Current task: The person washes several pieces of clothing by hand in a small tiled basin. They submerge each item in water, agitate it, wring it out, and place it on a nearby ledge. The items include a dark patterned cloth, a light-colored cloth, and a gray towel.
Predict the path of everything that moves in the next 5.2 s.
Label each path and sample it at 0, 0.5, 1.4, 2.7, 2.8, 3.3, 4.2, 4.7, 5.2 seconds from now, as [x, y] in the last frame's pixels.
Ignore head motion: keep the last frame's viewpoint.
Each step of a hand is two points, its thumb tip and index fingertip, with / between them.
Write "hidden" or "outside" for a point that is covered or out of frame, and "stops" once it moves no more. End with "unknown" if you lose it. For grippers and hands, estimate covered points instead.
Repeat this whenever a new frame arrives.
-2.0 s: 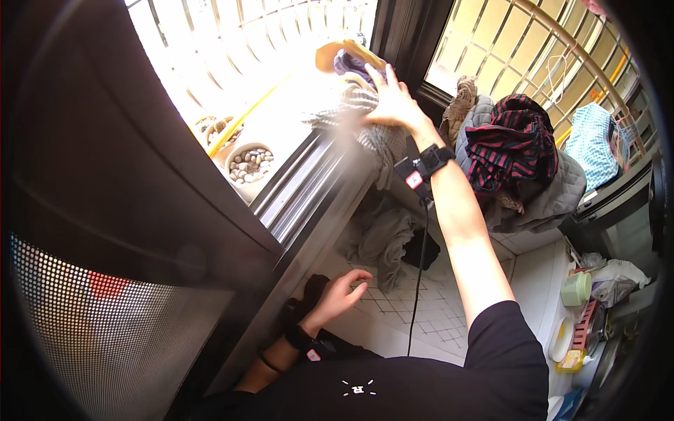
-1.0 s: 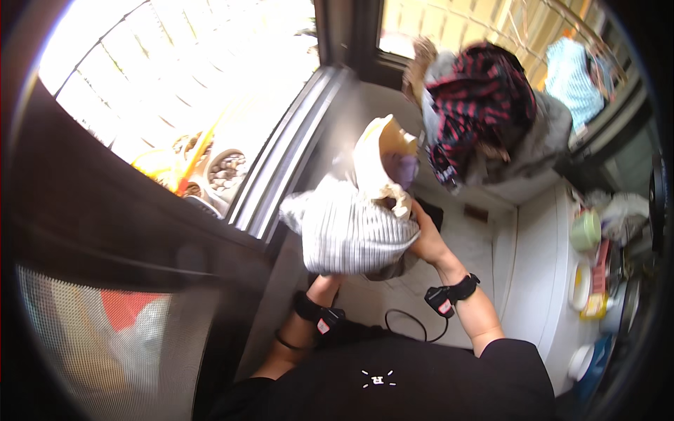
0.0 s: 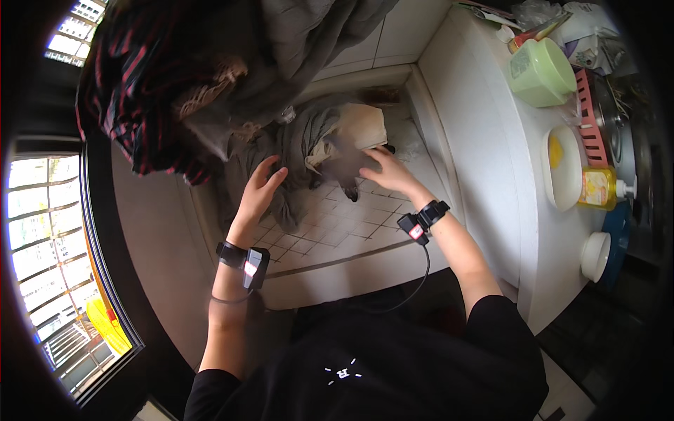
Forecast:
beige bra: [358, 128] [354, 132] [366, 132] [335, 143] [332, 144] [317, 151] [327, 163] [289, 149] [283, 155]
small purple cloth: [308, 168] [340, 166] [340, 166] [340, 166] [340, 166] [340, 166] [340, 166] [340, 166] [364, 156]
black patterned cloth: [349, 189] [349, 189] [349, 189] [349, 189] [349, 189] [349, 189] [349, 189] [349, 189] [335, 145]
gray striped towel: [314, 135] [318, 128] [326, 112] stops
wooden scrub brush: [383, 96] [383, 96] [395, 102] [420, 143] [422, 148] [467, 230] [472, 236] stops
left hand: [285, 171]/[277, 156] [342, 163]/[333, 134] [325, 169]/[329, 150] [315, 186]/[317, 176] [312, 186]/[314, 178] [304, 183]/[302, 183] [298, 152]/[308, 149] [276, 160]/[259, 151] [359, 155]/[351, 133]
right hand: [359, 173]/[364, 148] [360, 146]/[367, 123] [388, 119]/[392, 94] [426, 159]/[429, 142] [428, 166]/[432, 146] [461, 250]/[471, 228] [337, 179]/[341, 161] [393, 132]/[394, 126] [383, 136]/[376, 127]

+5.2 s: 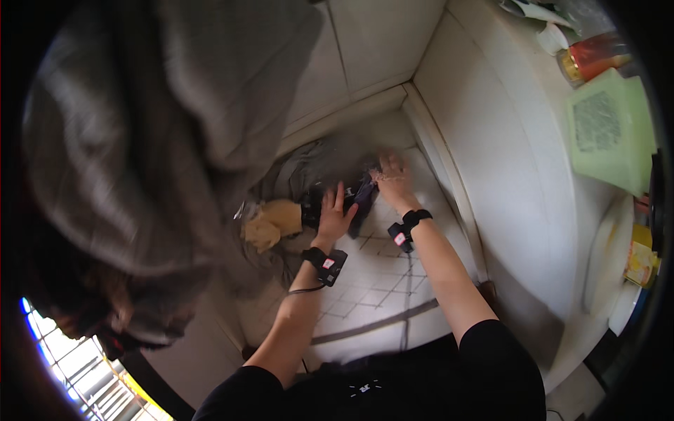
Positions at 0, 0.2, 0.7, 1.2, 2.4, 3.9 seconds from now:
small purple cloth: [363, 198] [374, 178] [379, 190] [408, 139] [388, 132] [387, 133]
black patterned cloth: [326, 198] [330, 191] [339, 197] [326, 231] [359, 198] [357, 186]
left hand: [356, 206]/[342, 182] [360, 192]/[350, 169] [347, 209]/[338, 194] [302, 238]/[304, 211] [342, 207]/[340, 191] [346, 205]/[335, 195]
right hand: [381, 176]/[371, 166] [386, 160]/[385, 153] [395, 184]/[393, 167] [434, 121]/[429, 114] [380, 167]/[377, 156] [364, 179]/[368, 162]

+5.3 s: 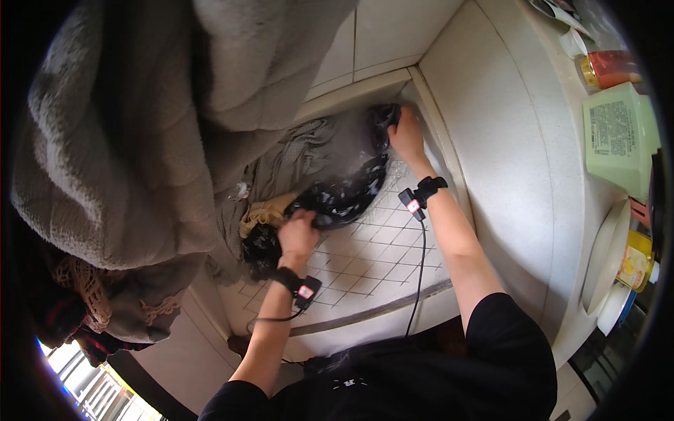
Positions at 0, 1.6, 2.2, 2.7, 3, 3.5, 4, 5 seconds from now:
small purple cloth: [383, 124] [371, 143] [357, 146] [343, 204] [352, 138] [361, 156] [332, 208] [340, 204]
black patterned cloth: [326, 200] [288, 208] stops
left hand: [309, 230]/[310, 212] [318, 157]/[319, 153] [325, 188]/[339, 188] [329, 190]/[342, 184] [308, 173]/[309, 163] [320, 192]/[330, 189] [318, 189]/[339, 187] [341, 218]/[329, 191]
right hand: [385, 131]/[395, 113] [388, 126]/[395, 120] [337, 182]/[346, 177] [342, 175]/[353, 184] [379, 145]/[387, 126] [348, 174]/[357, 167] [330, 192]/[338, 198] [354, 211]/[342, 202]

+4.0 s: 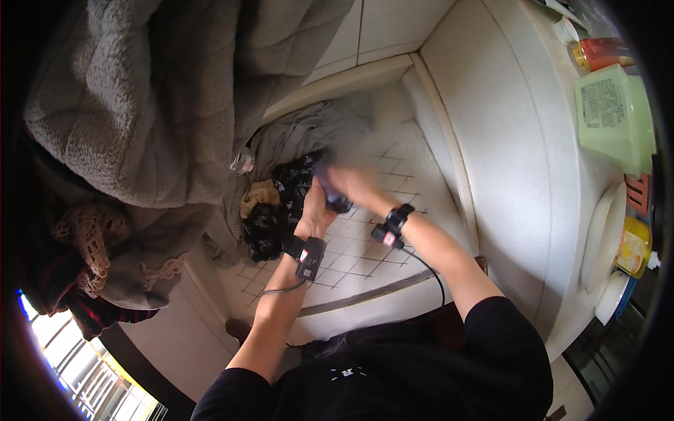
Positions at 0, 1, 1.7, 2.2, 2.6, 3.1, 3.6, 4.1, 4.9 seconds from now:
beige bra: [259, 196] [259, 196] [259, 196] [259, 196] [259, 196] [256, 194] [252, 192] [249, 190] [335, 168]
small purple cloth: [333, 189] [342, 183] [319, 272] [288, 278] [303, 269] [98, 329] [68, 308] stops
left hand: [319, 171]/[340, 170] [342, 198]/[330, 172] [302, 226]/[297, 206] [262, 236]/[279, 226] [278, 242]/[285, 250] [228, 311]/[238, 299] [240, 335]/[249, 329] [253, 316]/[265, 311] [287, 265]/[301, 264]
right hand: [331, 174]/[339, 180] [356, 190]/[344, 180] [295, 266]/[291, 253] [274, 281]/[285, 280] [312, 271]/[315, 262] [126, 328]/[105, 294] [72, 273]/[51, 290] [255, 193]/[249, 187] [405, 138]/[393, 147]

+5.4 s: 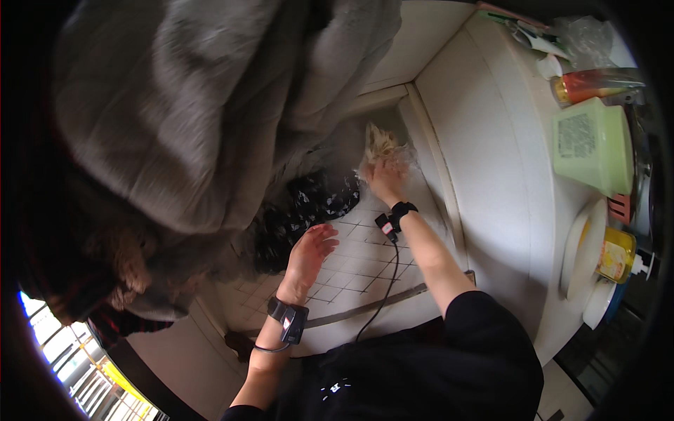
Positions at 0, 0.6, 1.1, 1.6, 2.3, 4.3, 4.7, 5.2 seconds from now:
beige bra: [381, 147] [377, 139] [341, 213] [354, 172] [354, 166] [311, 257] [311, 252] [270, 300]
left hand: [315, 229]/[327, 227] [317, 217]/[330, 215] [320, 195]/[339, 191] [318, 180]/[321, 173] [323, 210]/[323, 202] [273, 251]/[291, 230] [288, 255]/[295, 239] [221, 281]/[263, 270]
right hand: [373, 164]/[386, 147] [377, 166]/[378, 157] [327, 229]/[328, 230] [379, 147]/[384, 149] [364, 163]/[367, 150] [328, 271]/[323, 226] [314, 290]/[298, 266] [274, 305]/[262, 312]

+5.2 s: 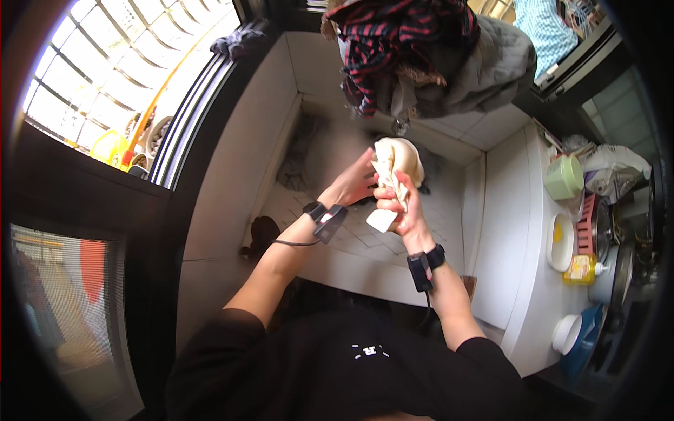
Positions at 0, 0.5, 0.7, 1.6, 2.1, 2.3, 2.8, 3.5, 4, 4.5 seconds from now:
beige bra: [397, 168] [392, 166] [386, 163] [311, 133] [224, 27] [223, 46] [232, 48] [232, 48] [232, 48] hidden
black patterned cloth: [361, 183] [361, 183] [361, 183] [361, 183] [361, 183] [361, 183] [361, 183] [369, 190] [421, 195] [407, 192]
left hand: [364, 146]/[387, 163] [397, 148]/[390, 142] [394, 152]/[391, 144] [281, 174]/[302, 170] [269, 232]/[289, 231] [269, 233]/[288, 231] [291, 199]/[312, 201] [332, 159]/[343, 166] [382, 171]/[382, 171] [398, 210]/[395, 196]
right hand: [398, 172]/[379, 177] [382, 177]/[380, 180] [370, 184]/[372, 186] [327, 142]/[325, 118] [232, 63]/[224, 25] [228, 75]/[233, 42] [324, 130]/[327, 108] [394, 198]/[398, 179] [453, 186]/[458, 182] [421, 200]/[430, 183]

